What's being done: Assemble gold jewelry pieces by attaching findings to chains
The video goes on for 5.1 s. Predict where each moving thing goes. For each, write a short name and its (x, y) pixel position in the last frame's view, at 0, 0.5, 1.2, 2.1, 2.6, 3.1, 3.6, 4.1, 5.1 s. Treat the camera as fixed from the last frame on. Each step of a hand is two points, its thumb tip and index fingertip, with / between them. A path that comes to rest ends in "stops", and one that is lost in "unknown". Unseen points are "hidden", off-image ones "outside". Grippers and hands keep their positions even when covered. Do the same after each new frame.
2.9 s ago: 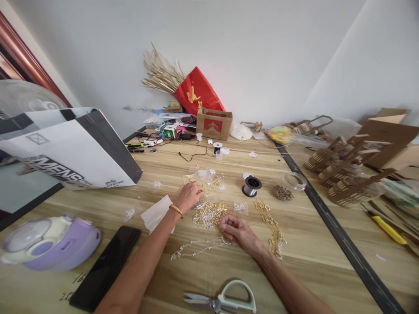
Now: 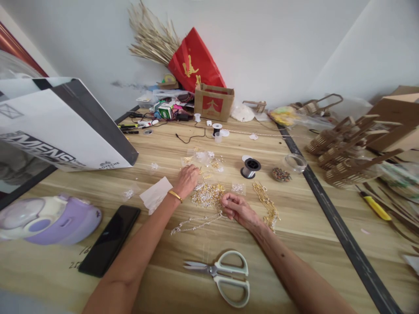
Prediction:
thin beaded chain: (198, 222) (198, 223) (200, 223) (198, 223) (201, 223) (206, 221) stops
left hand: (197, 174)/(199, 177) (198, 174)/(199, 177) (209, 195)/(209, 194) (210, 196)/(209, 194) (214, 198)/(214, 195) (220, 206)/(216, 202) (221, 208)/(221, 207) (219, 202)/(219, 207) (218, 205)/(216, 209)

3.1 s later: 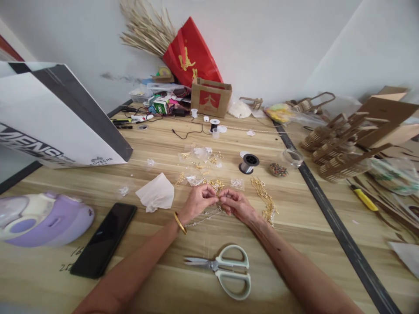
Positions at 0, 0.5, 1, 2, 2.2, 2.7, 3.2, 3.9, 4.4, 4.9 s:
left hand: (220, 201)/(216, 197) (221, 203)/(221, 202) (220, 197)/(220, 202) (218, 201)/(216, 204) (219, 201)/(217, 203) (222, 205)/(219, 201) (219, 194)/(217, 198) (220, 198)/(219, 202) (219, 196)/(217, 198) (216, 193)/(213, 197)

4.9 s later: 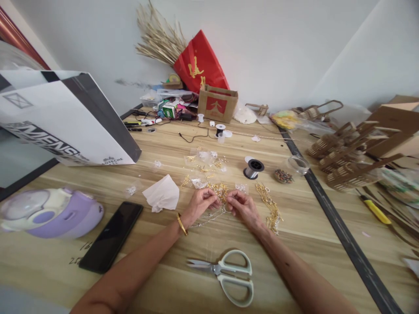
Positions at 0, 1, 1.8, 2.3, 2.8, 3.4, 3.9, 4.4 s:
thin beaded chain: (213, 215) (223, 213) (221, 216) stops
left hand: (220, 196)/(218, 200) (224, 210)/(223, 213) (223, 206)/(223, 209) (223, 204)/(224, 206) stops

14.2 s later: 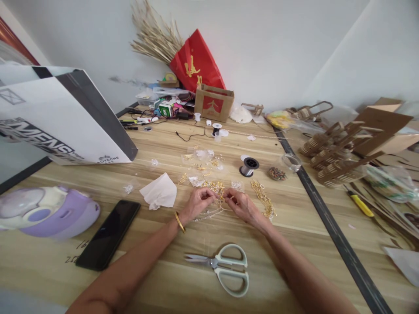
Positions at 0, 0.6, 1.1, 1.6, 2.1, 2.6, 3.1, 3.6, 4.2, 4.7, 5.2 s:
left hand: (217, 198)/(215, 201) (216, 197)/(212, 199) (221, 201)/(217, 203) (221, 204)/(218, 205) (218, 204)/(217, 206) (223, 204)/(219, 206) (226, 203)/(223, 205) (226, 202)/(223, 203) (226, 204)/(224, 204) (228, 204)/(227, 207) (230, 211)/(226, 212)
right hand: (227, 199)/(224, 200) (228, 199)/(224, 201) (234, 197)/(234, 202) (241, 200)/(243, 206) (243, 206)/(244, 211) (237, 204)/(240, 210) (232, 205)/(230, 207) (229, 206)/(229, 210) (230, 206)/(229, 208) (231, 210)/(228, 211) (230, 209)/(227, 211)

